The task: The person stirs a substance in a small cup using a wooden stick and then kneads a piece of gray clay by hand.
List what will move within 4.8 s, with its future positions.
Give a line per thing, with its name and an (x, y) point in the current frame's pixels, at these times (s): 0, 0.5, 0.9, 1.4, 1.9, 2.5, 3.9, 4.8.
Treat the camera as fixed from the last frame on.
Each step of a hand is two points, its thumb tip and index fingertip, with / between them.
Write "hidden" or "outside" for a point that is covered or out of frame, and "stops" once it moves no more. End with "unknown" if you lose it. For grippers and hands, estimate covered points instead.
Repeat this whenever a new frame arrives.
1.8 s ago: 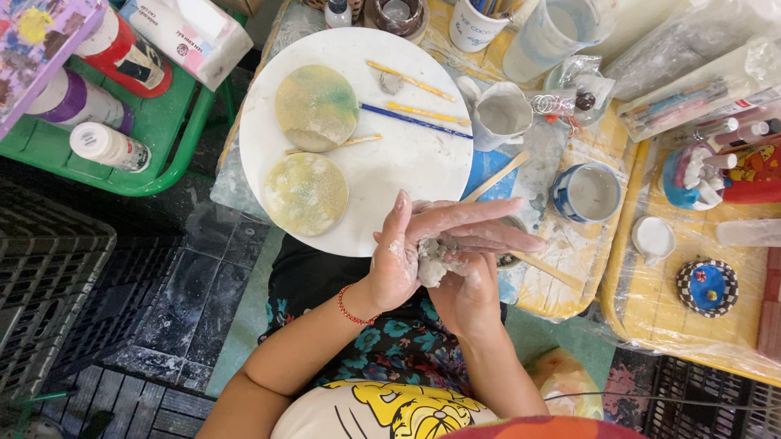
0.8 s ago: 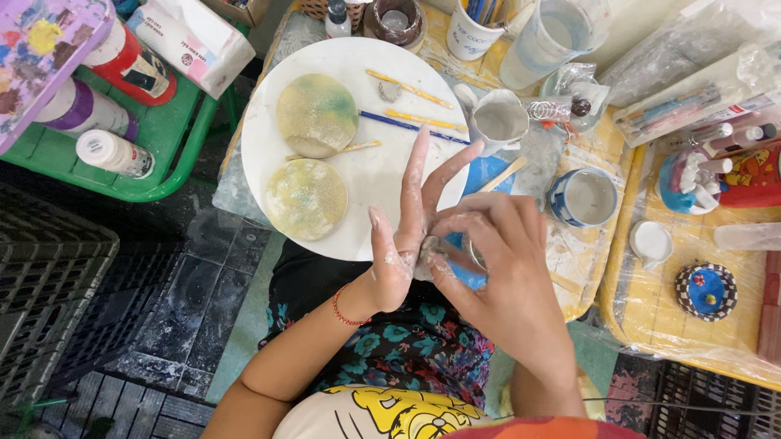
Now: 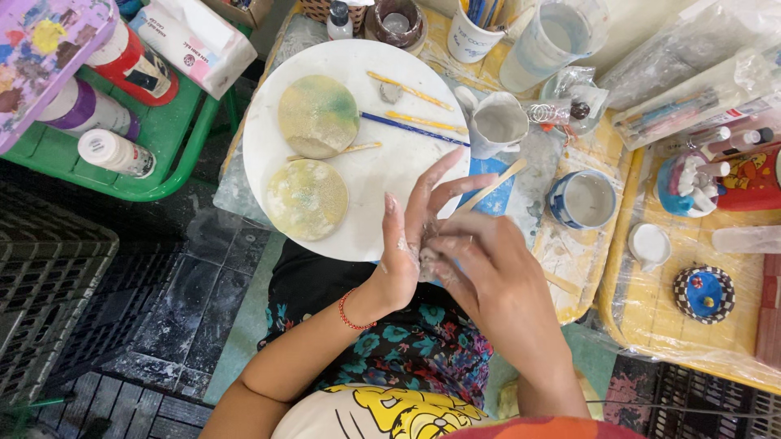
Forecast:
left hand: (382, 191)/(463, 156) (395, 175)/(478, 173) (420, 187)/(492, 193) (414, 182)/(473, 177) (405, 179)/(462, 171) (408, 180)/(462, 173) (416, 184)/(475, 170) (410, 182)/(461, 166)
right hand: (436, 270)/(439, 242) (468, 260)/(479, 247) (459, 258)/(467, 248) (469, 259)/(471, 254) (461, 245)/(460, 243) (461, 258)/(454, 242) (470, 242)/(472, 234) (468, 238)/(467, 222)

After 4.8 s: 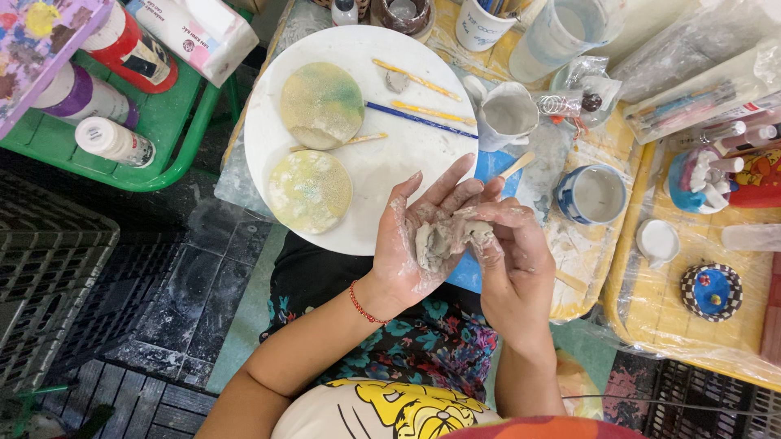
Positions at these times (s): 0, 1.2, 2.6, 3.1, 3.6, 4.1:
right hand: (475, 235)/(475, 218) (471, 240)/(477, 212) (498, 237)/(489, 247) (484, 233)/(462, 222) (490, 229)/(469, 218) (506, 249)/(464, 221)

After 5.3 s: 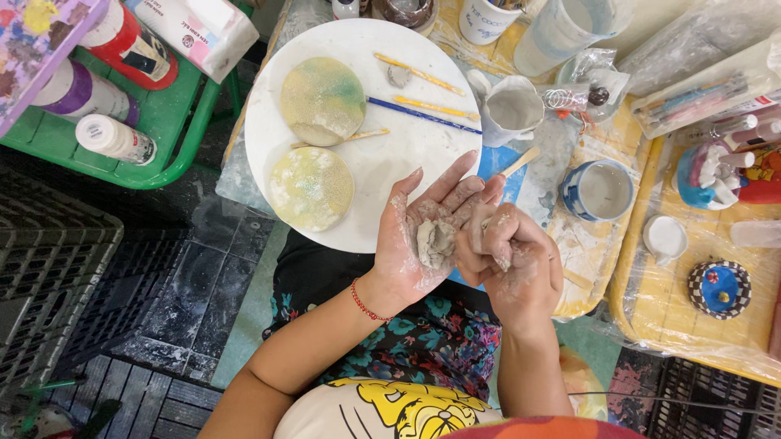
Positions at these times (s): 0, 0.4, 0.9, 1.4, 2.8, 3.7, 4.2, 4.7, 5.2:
left hand: (416, 171)/(473, 156) (417, 171)/(475, 157) (419, 172)/(478, 157) (420, 171)/(479, 156) (424, 168)/(456, 140) (415, 169)/(467, 149) (415, 166)/(426, 207) (400, 155)/(390, 222) (398, 156)/(400, 215)
right hand: (520, 234)/(506, 258) (527, 236)/(499, 261) (542, 247)/(490, 256) (495, 247)/(471, 240) (452, 249)/(456, 227) (457, 243)/(449, 194) (436, 237)/(520, 162) (417, 246)/(493, 198) (443, 258)/(481, 185)

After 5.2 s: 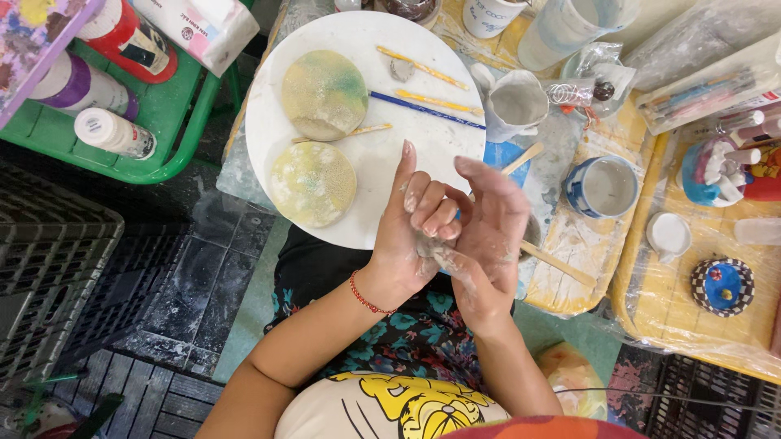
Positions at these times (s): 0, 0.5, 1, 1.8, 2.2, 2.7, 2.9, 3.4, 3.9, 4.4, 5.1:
lump of gray clay: (428, 248) (426, 240) (424, 232) (432, 239) (434, 249) (440, 265) (441, 251) (449, 270) (448, 274) (445, 254) (455, 260)
left hand: (402, 153)/(404, 212) (389, 162)/(397, 225) (405, 162)/(409, 202) (407, 162)/(462, 168) (409, 166)/(448, 174) (402, 156)/(412, 228) (389, 156)/(429, 202) (434, 187)/(452, 233) (427, 196)/(446, 248) (425, 173)/(448, 205) (450, 198)/(495, 196)
right hand: (447, 257)/(487, 183) (463, 267)/(471, 213) (464, 272)/(468, 281) (470, 291)/(451, 249) (429, 279)/(438, 239) (417, 288)/(479, 197) (431, 297)/(476, 205) (443, 310)/(464, 206) (455, 267)/(454, 220) (460, 243)/(453, 201) (436, 295)/(480, 217)

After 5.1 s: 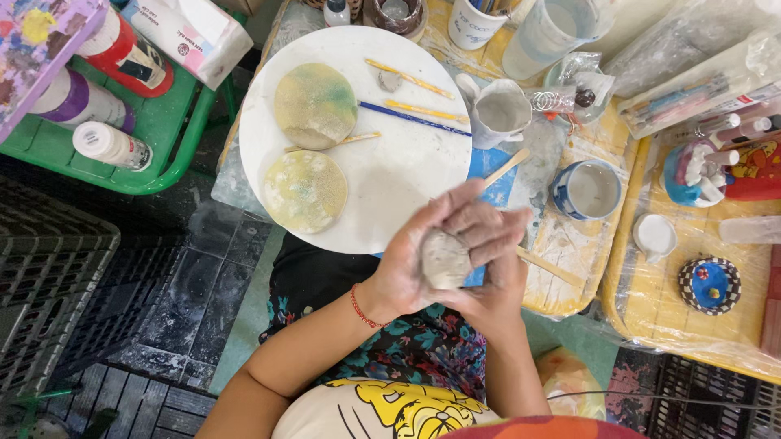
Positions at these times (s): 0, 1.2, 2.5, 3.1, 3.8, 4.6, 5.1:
lump of gray clay: (444, 260) (449, 274) hidden (481, 260) (434, 228) (438, 256) (441, 264)
left hand: (437, 200)/(480, 196) (449, 227)/(498, 233) (442, 192)/(466, 112) (477, 238)/(521, 183) (411, 166)/(462, 161) (373, 200)/(447, 176) (393, 204)/(461, 179)
right hand: (428, 294)/(469, 218) (447, 274)/(454, 228) (464, 237)/(466, 149) (551, 226)/(546, 126) (571, 224)/(553, 148) (446, 257)/(455, 222) (445, 282)/(446, 239)

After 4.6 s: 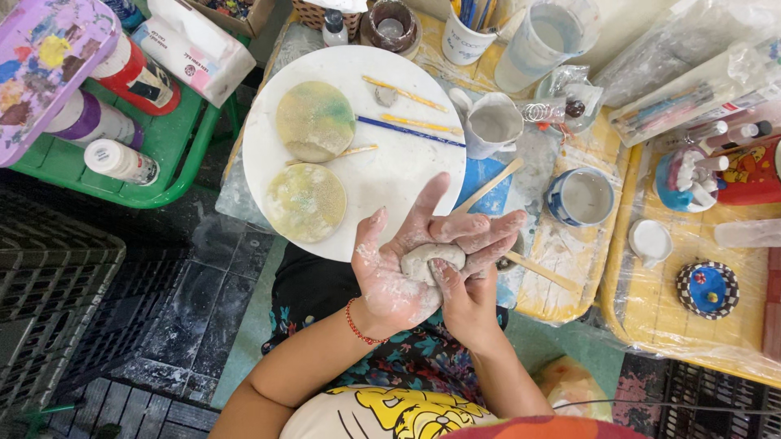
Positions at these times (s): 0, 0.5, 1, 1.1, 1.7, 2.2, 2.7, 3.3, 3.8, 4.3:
left hand: (369, 208)/(437, 184) (387, 211)/(450, 186) (387, 230)/(457, 222) (385, 229)/(454, 221) (360, 215)/(458, 176) (413, 205)/(458, 179) (414, 224)/(471, 196) (412, 207)/(473, 178) (421, 218)/(476, 194) (423, 221)/(475, 190)
right hand: (441, 264)/(449, 230) (440, 289)/(441, 247) (439, 278)/(446, 253) (439, 280)/(446, 253) (438, 278)/(443, 253) (444, 280)/(440, 252) (438, 283)/(445, 246) (443, 282)/(443, 249) (442, 282)/(435, 260) (439, 278)/(450, 234)

